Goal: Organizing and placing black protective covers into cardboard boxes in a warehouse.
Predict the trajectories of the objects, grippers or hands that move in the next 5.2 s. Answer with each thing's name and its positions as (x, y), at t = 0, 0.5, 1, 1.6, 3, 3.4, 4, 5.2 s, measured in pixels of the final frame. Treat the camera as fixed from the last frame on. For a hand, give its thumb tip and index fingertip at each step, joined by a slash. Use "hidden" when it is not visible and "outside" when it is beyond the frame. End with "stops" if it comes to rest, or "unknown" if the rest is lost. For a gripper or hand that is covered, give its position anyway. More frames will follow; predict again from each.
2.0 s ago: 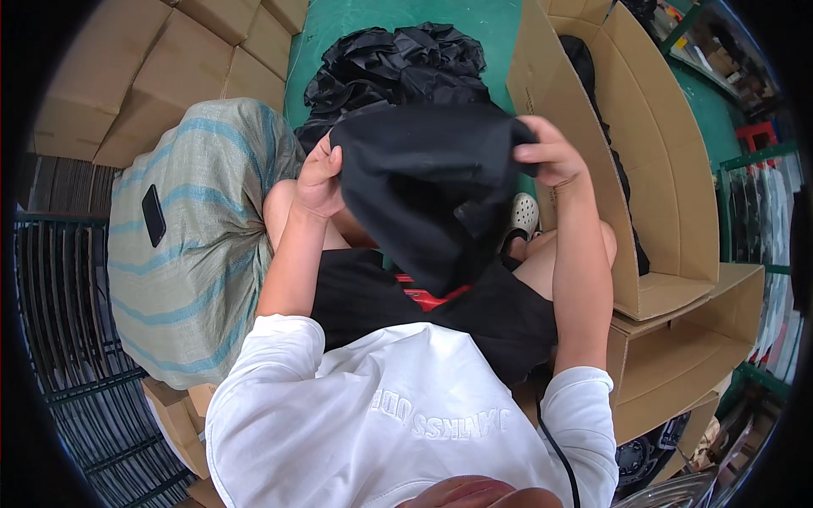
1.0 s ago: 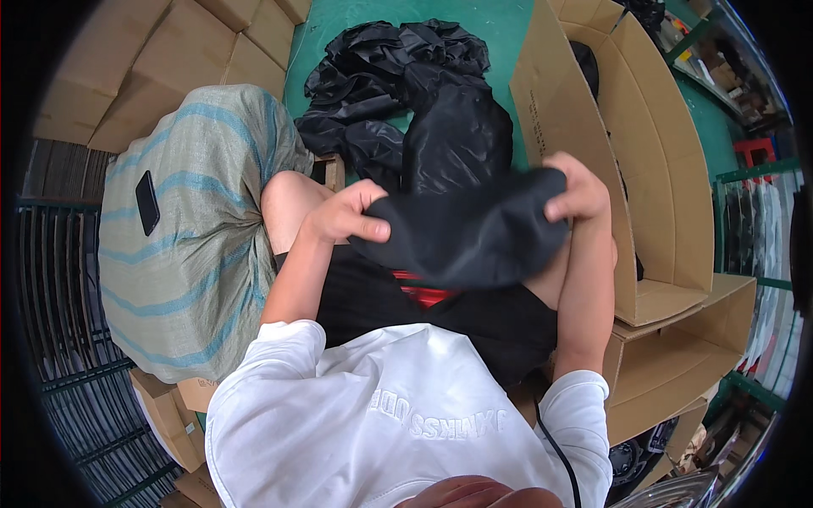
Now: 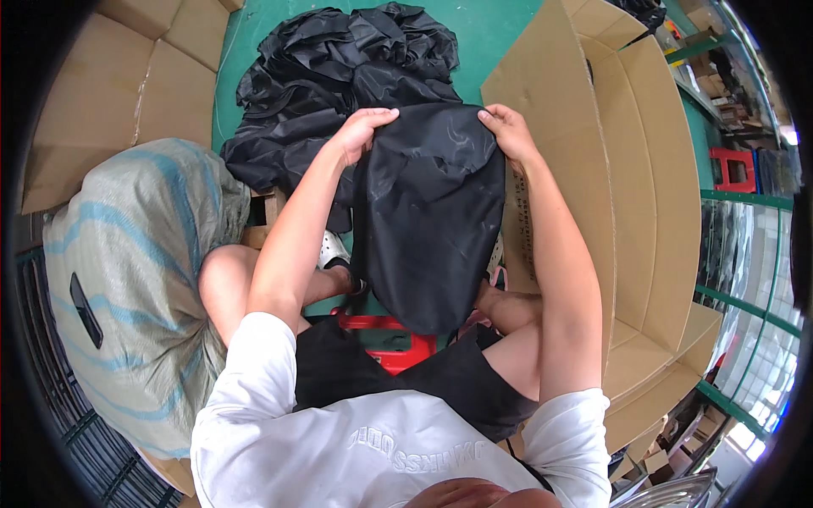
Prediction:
left hand: (396, 113)/(404, 120) (388, 117)/(389, 125) (365, 143)/(370, 153) (367, 239)/(362, 242) (366, 272)/(386, 265) (367, 265)/(383, 255) (393, 247)/(369, 229) (337, 215)/(324, 213)
right hand: (479, 114)/(476, 118) (458, 120)/(470, 121) (493, 141)/(490, 153) (477, 251)/(481, 248) (470, 277)/(461, 268) (443, 277)/(448, 255) (478, 201)/(473, 195) (501, 250)/(506, 227)

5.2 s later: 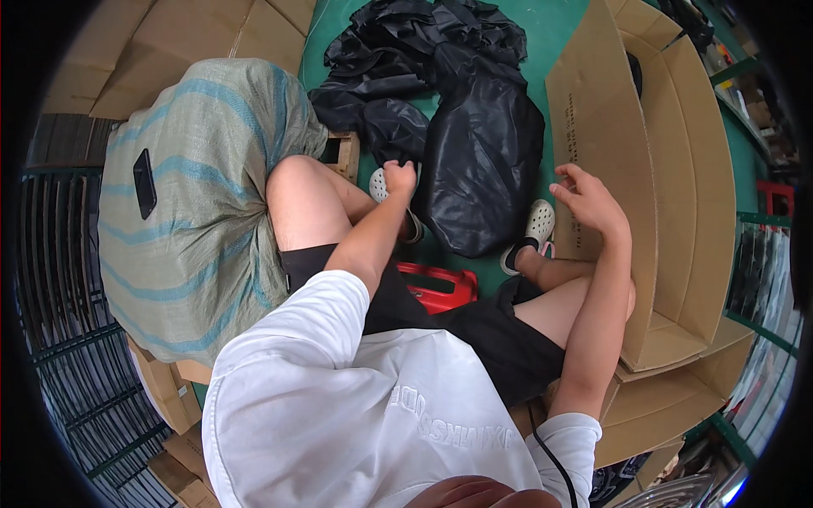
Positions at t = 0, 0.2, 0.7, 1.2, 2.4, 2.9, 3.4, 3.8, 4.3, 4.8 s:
black protective cover: (394, 128) (394, 128) (400, 128) (389, 109) (511, 160) (525, 160) (484, 203) (484, 205) (502, 213) (508, 201)
left hand: (409, 165)/(397, 163) (401, 174)/(398, 175) (404, 171)/(393, 172) (394, 102)/(388, 105) (464, 155)/(457, 121) (461, 139)/(471, 130) (450, 89)/(476, 100) (423, 87)/(453, 88) (481, 119)/(491, 123) (440, 121)/(468, 129)
right hand: (554, 188)/(561, 174) (563, 194)/(569, 181) (545, 188)/(550, 177) (538, 175)/(542, 164) (539, 128)/(518, 147) (576, 121)/(561, 131) (505, 177)/(534, 106) (493, 169)/(527, 139) (527, 140)/(519, 128) (570, 153)/(542, 147)

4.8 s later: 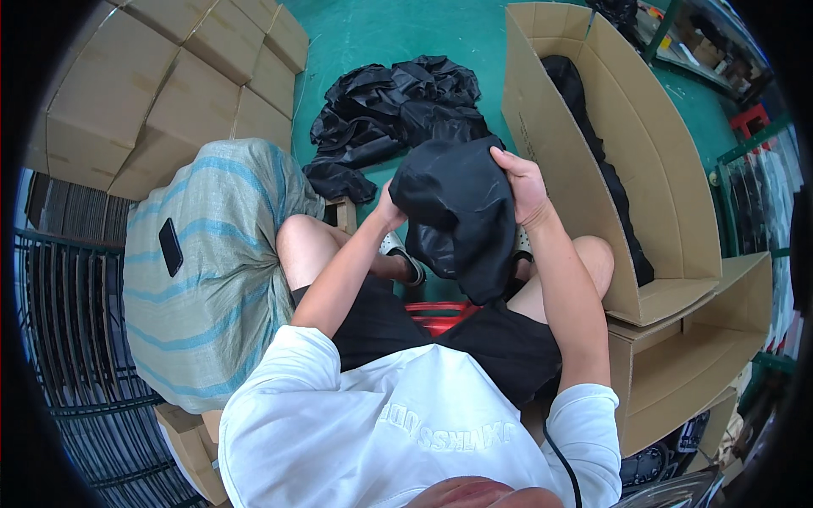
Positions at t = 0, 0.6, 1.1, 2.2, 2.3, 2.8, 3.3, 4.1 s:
black protective cover: (460, 206) (439, 188) (440, 207) (457, 194) (452, 194) (455, 186) (461, 194) (472, 198)
left hand: (399, 164)/(425, 165) (339, 189)/(369, 142) (377, 201)/(391, 184) (413, 132)/(422, 146) (408, 143)/(418, 156) (419, 220)/(413, 221) (435, 256)/(435, 259) (426, 258)/(434, 265)
right hand: (494, 148)/(469, 152) (514, 137)/(491, 136) (480, 169)/(468, 161) (509, 154)/(509, 158) (508, 160)/(510, 166) (498, 221)/(503, 224) (497, 256)/(492, 258) unknown

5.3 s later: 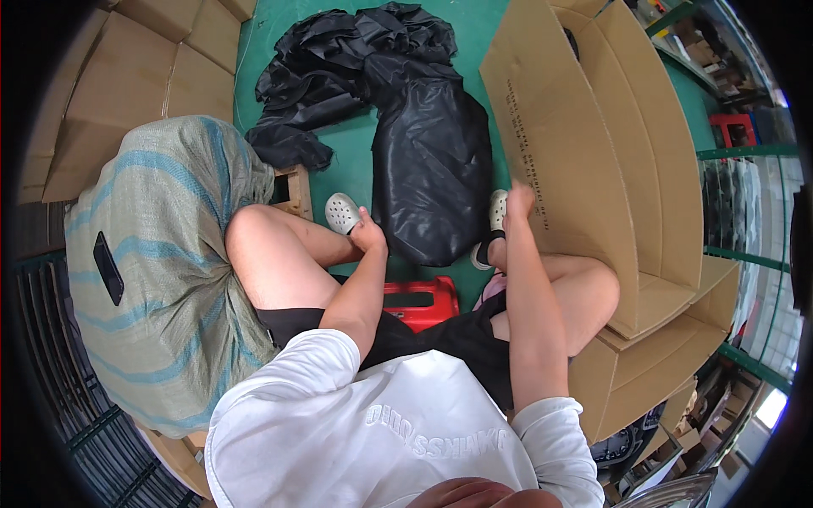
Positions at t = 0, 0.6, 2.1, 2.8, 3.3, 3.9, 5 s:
left hand: (356, 208)/(368, 227) (369, 171)/(378, 183) (448, 110)/(448, 84) (426, 198)/(408, 171) (437, 210)/(411, 173) (321, 124)/(308, 114) (300, 157)/(300, 161)
right hand: (509, 179)/(507, 182) (477, 172)/(485, 170) (468, 151)/(471, 147) (470, 155)/(477, 146) (467, 148)/(473, 136) (459, 150)/(462, 131) (437, 160)/(441, 140)

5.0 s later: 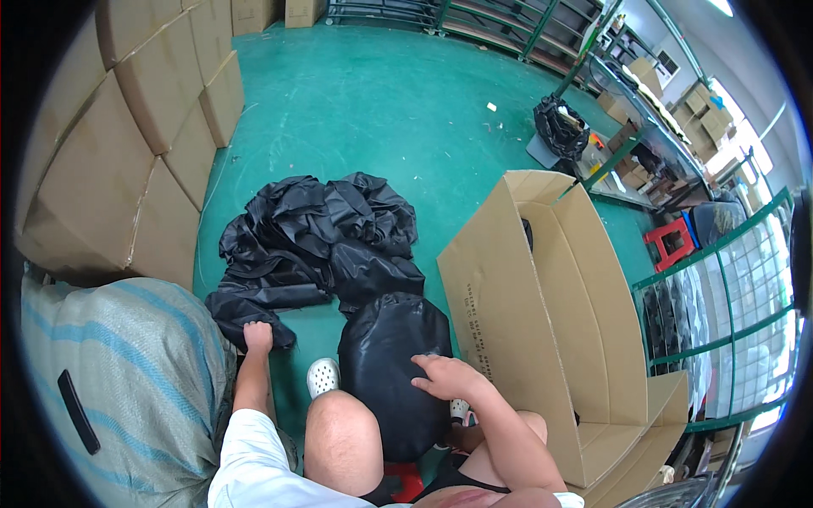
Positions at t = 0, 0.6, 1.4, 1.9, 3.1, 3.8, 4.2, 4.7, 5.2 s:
black protective cover: (246, 317) (268, 316) (388, 371) (413, 363) (429, 358) (444, 372) (445, 368) (437, 365) (449, 360)
left hand: (266, 332)/(264, 334) (253, 289)/(252, 286) (338, 332)/(362, 354) (364, 313)/(394, 330) (377, 309)/(383, 299) (434, 361)/(410, 363) (420, 345)/(402, 353) (397, 323)/(381, 336) (400, 341)/(396, 333)
right hand: (416, 380)/(417, 357) (417, 388)/(418, 363) (391, 400)/(410, 331) (439, 348)/(462, 315) (453, 337)/(458, 330) (465, 325)/(456, 330) (467, 326)/(468, 330) (466, 357)/(470, 335) (510, 329)/(520, 331)

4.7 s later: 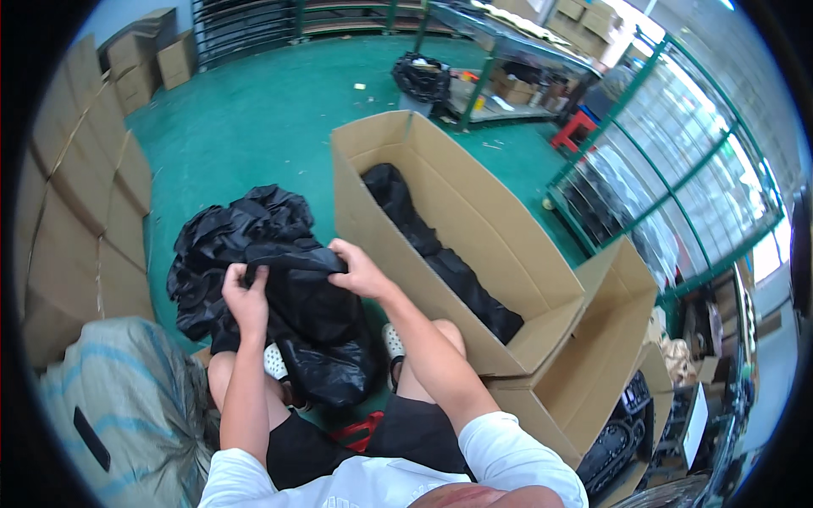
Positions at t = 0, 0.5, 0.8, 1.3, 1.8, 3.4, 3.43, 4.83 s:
black protective cover: (302, 290) (316, 284) (312, 281) (306, 280) (292, 289) (292, 295) (292, 296) (319, 284)
left hand: (261, 266)/(253, 279) (277, 284)/(269, 277) (260, 271)/(250, 281) (298, 266)/(331, 296) (299, 268)/(302, 272) (279, 273)/(257, 241) (276, 272)/(254, 241) (285, 272)/(260, 253)
right hand: (332, 280)/(328, 260) (365, 246)/(373, 243) (364, 246)/(375, 248) (345, 260)/(358, 261) (315, 284)/(328, 280) (306, 297)/(302, 280) (307, 296)/(303, 277) (348, 241)/(324, 246)

